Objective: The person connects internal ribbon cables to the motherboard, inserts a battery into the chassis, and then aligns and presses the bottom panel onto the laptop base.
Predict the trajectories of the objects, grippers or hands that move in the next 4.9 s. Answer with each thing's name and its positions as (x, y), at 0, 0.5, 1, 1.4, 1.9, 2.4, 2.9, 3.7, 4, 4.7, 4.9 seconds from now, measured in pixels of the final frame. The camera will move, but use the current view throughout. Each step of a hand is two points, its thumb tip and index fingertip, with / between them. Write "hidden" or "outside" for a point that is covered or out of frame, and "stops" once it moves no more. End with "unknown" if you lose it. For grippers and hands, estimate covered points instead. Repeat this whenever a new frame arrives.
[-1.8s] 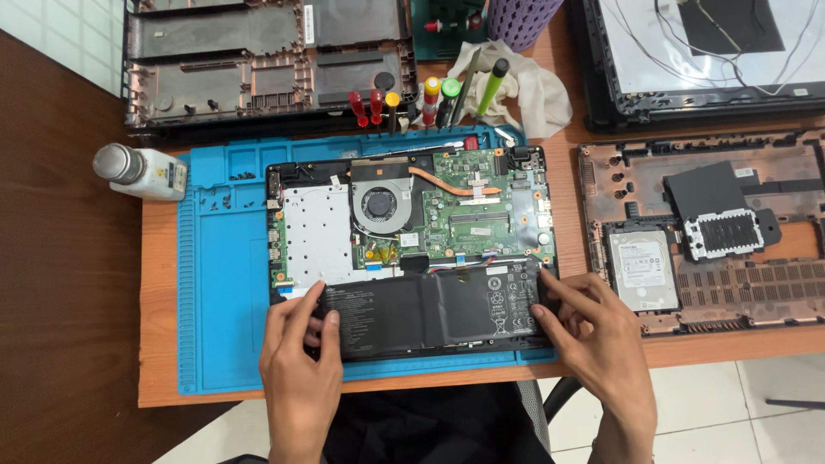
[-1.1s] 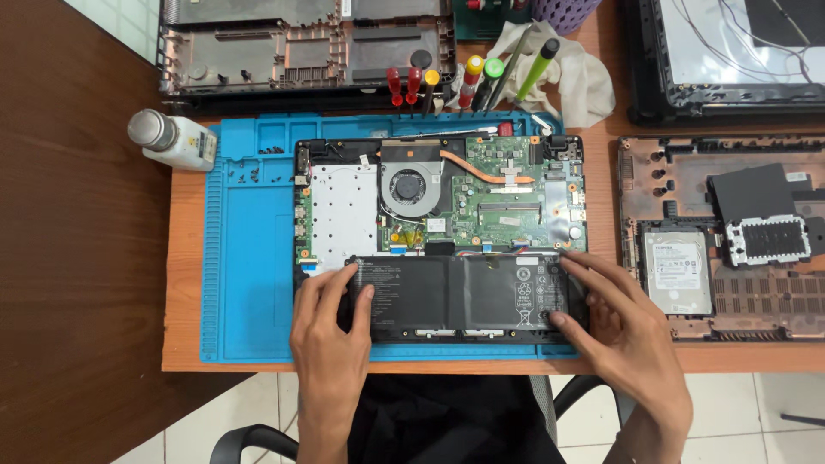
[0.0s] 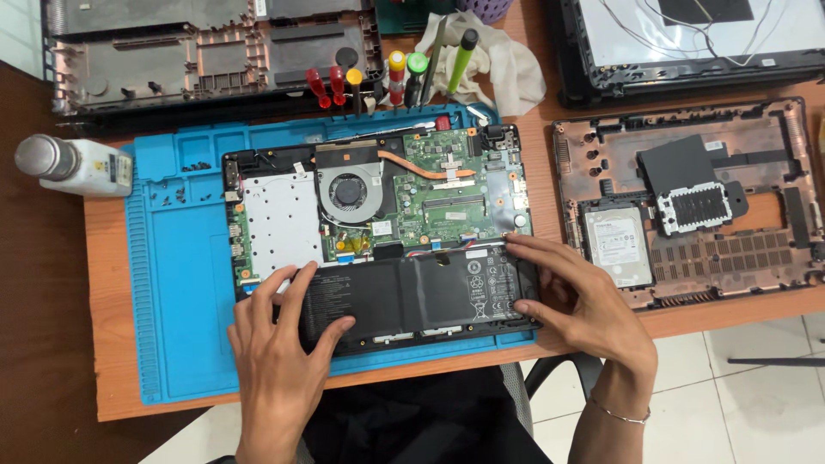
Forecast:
left hand: (351, 328)/(311, 268) (355, 338)/(320, 256) (343, 337)/(308, 266) (315, 332)/(275, 283) (318, 329)/(283, 291) (337, 326)/(314, 277) (456, 326)/(449, 282) (465, 293)/(459, 247) (468, 288)/(464, 240) (477, 286)/(472, 237) (477, 286)/(469, 237)
right hand: (516, 313)/(510, 251) (517, 322)/(508, 249) (522, 299)/(524, 253) (513, 293)/(513, 244) (515, 291)/(516, 244) (518, 293)/(525, 244) (527, 287)/(524, 264) (485, 264)/(482, 234) stops

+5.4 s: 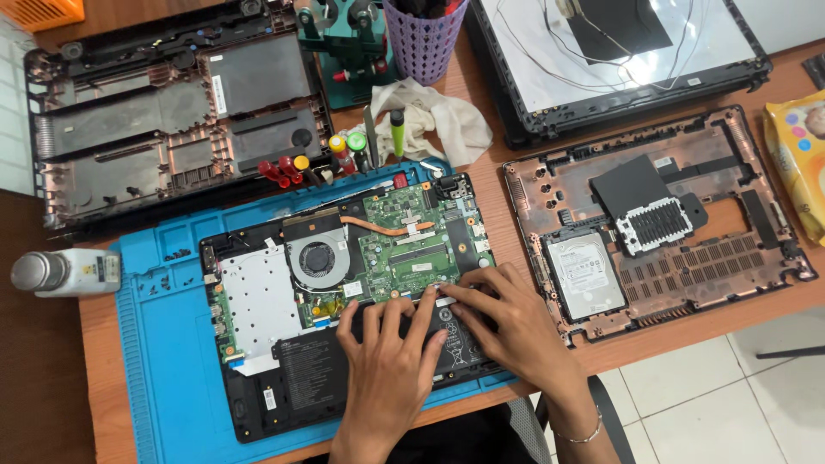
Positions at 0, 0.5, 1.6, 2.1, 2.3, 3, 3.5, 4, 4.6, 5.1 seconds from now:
left hand: (444, 337)/(429, 292) (441, 339)/(427, 295) (442, 342)/(421, 294) (441, 342)/(422, 296) (441, 342)/(422, 296) (441, 338)/(428, 294) (432, 342)/(427, 295) (435, 341)/(424, 300) (446, 342)/(423, 298) (416, 303)/(415, 284)
right hand: (456, 310)/(442, 285) (456, 313)/(446, 289) (457, 311)/(453, 288) (456, 312)/(446, 287) (457, 313)/(445, 287) (456, 313)/(448, 288) (456, 316)/(447, 291) (457, 316)/(442, 290) (458, 320)/(440, 289) (455, 291)/(449, 275)

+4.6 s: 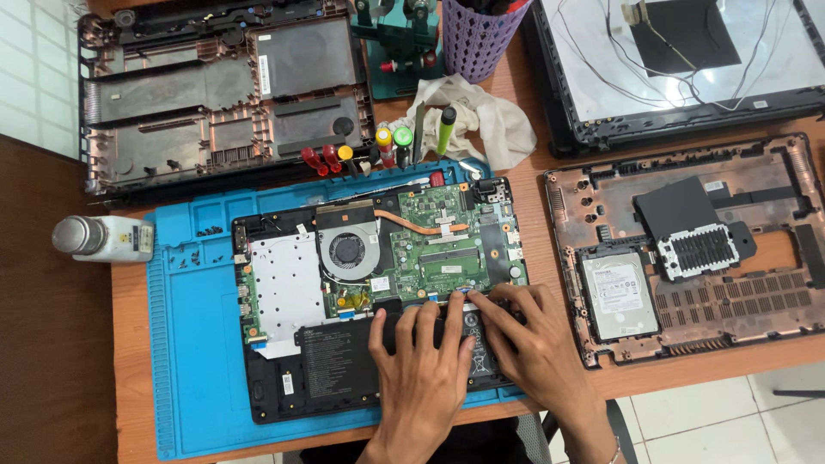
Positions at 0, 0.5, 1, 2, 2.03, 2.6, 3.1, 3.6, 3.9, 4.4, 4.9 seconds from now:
stack of small black and silver access covers: (692, 231) (692, 231) (692, 231) (692, 231) (692, 231) (692, 231) (704, 236) (720, 230) (714, 231) (748, 220) (740, 126)
left hand: (474, 344)/(456, 297) (449, 302)/(450, 283) (457, 296)/(453, 290) (455, 292)/(450, 290) (454, 292)/(450, 291) (459, 294)/(454, 290) (503, 284)/(506, 264) (646, 266)/(648, 229) (677, 262)/(676, 222) (696, 243)/(694, 198) (682, 150)/(675, 105)
right hand: (489, 323)/(474, 290) (490, 294)/(486, 277) (482, 300)/(482, 281) (478, 298)/(485, 283) (479, 299)/(485, 283) (477, 301)/(479, 283) (657, 264)/(734, 214) (702, 256)/(762, 213) (737, 247)/(763, 216) (740, 238)/(747, 212) (732, 156)/(727, 121)

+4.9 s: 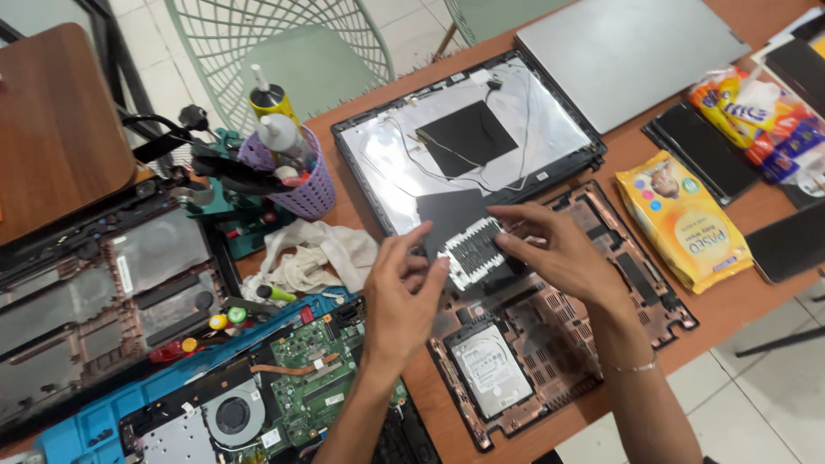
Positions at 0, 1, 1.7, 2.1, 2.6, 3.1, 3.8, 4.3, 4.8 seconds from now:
black laptop bottom panel with copper lining: (548, 312) (548, 312) (528, 312) (533, 308) (556, 301) (490, 364) (330, 443) outside (290, 460)
stack of small black and silver access covers: (467, 241) (412, 204) (438, 181) stops
left hand: (446, 261)/(433, 224) (389, 229)/(382, 210) (413, 298)/(387, 277) (412, 299)/(397, 283) (380, 316)/(373, 310) (207, 441)/(208, 420) outside outside outside
right hand: (499, 243)/(491, 213) (438, 193)/(437, 177) (623, 236)/(626, 216) (638, 236)/(641, 213) (734, 252)/(763, 225) (701, 322)/(738, 313) (534, 364)/(513, 345) (444, 458)/(426, 370) (412, 455)/(400, 374)

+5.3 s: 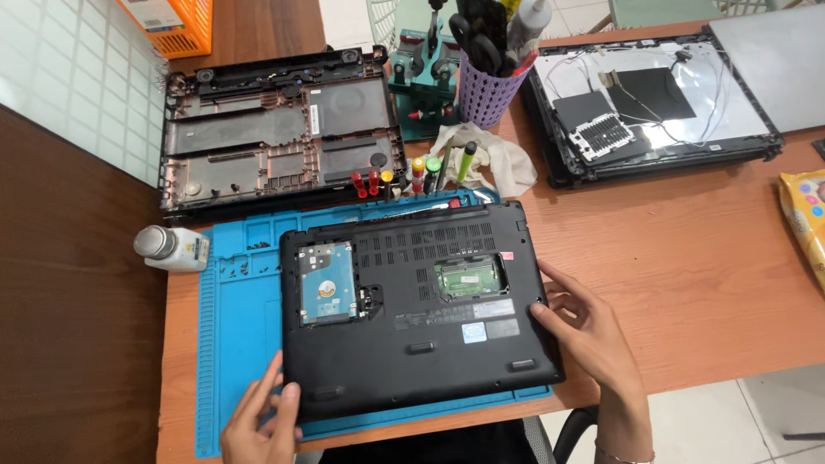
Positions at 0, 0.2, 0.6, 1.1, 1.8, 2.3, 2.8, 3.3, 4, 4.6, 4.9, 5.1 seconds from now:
laptop base with motherboard: (415, 309) (415, 309) (415, 309) (415, 309) (418, 298) (423, 295) (426, 294) (421, 295) (409, 290) stops
black laptop bottom panel with copper lining: (416, 309) (415, 309) (412, 306) (415, 298) (415, 294) (419, 291) (422, 288) (419, 289) (409, 281) stops
left hand: (291, 388)/(277, 358) (315, 380)/(277, 353) (318, 375)/(271, 350) (297, 283)/(272, 276) (259, 240)/(290, 254) (256, 221)/(283, 244) (273, 204)/(265, 231) (347, 181)/(322, 207) (448, 173)/(415, 202) (490, 177)/(458, 201) (506, 181)/(476, 197) (506, 181)/(474, 200)
right hand: (535, 310)/(540, 264) (526, 306)/(535, 263) (522, 301)/(531, 264) (514, 239)/(525, 224) (540, 205)/(517, 205) (541, 205)/(528, 211) (545, 208)/(533, 213) (541, 210)/(529, 215) (533, 203)/(522, 214) (531, 202)/(520, 211) (533, 200)/(517, 210) (536, 213)/(518, 213)

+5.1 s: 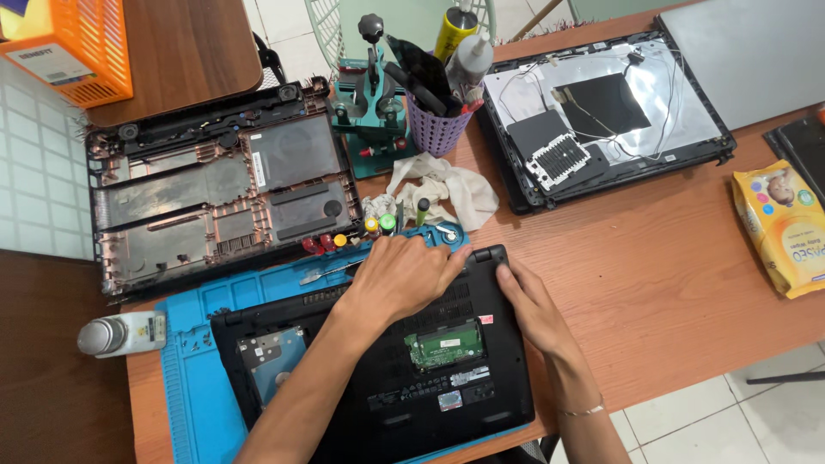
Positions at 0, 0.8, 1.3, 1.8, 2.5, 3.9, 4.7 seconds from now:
laptop base with motherboard: (375, 367) (387, 369) (389, 365) (391, 366) (401, 362) (383, 367) (374, 369)
black laptop bottom panel with copper lining: (375, 367) (387, 369) (389, 365) (391, 366) (401, 362) (383, 367) (373, 370)
left hand: (463, 255)/(432, 271) (515, 248)/(478, 263) (503, 247)/(471, 258) (383, 264)/(363, 289) (233, 278)/(253, 305) (222, 412)/(247, 413) (256, 408)/(239, 413)
right hand: (499, 273)/(482, 268) (492, 301)/(477, 291) (491, 300)/(480, 296) (493, 300)/(481, 296) (496, 296)/(486, 293) (493, 291)/(483, 294) (465, 289)/(488, 305)

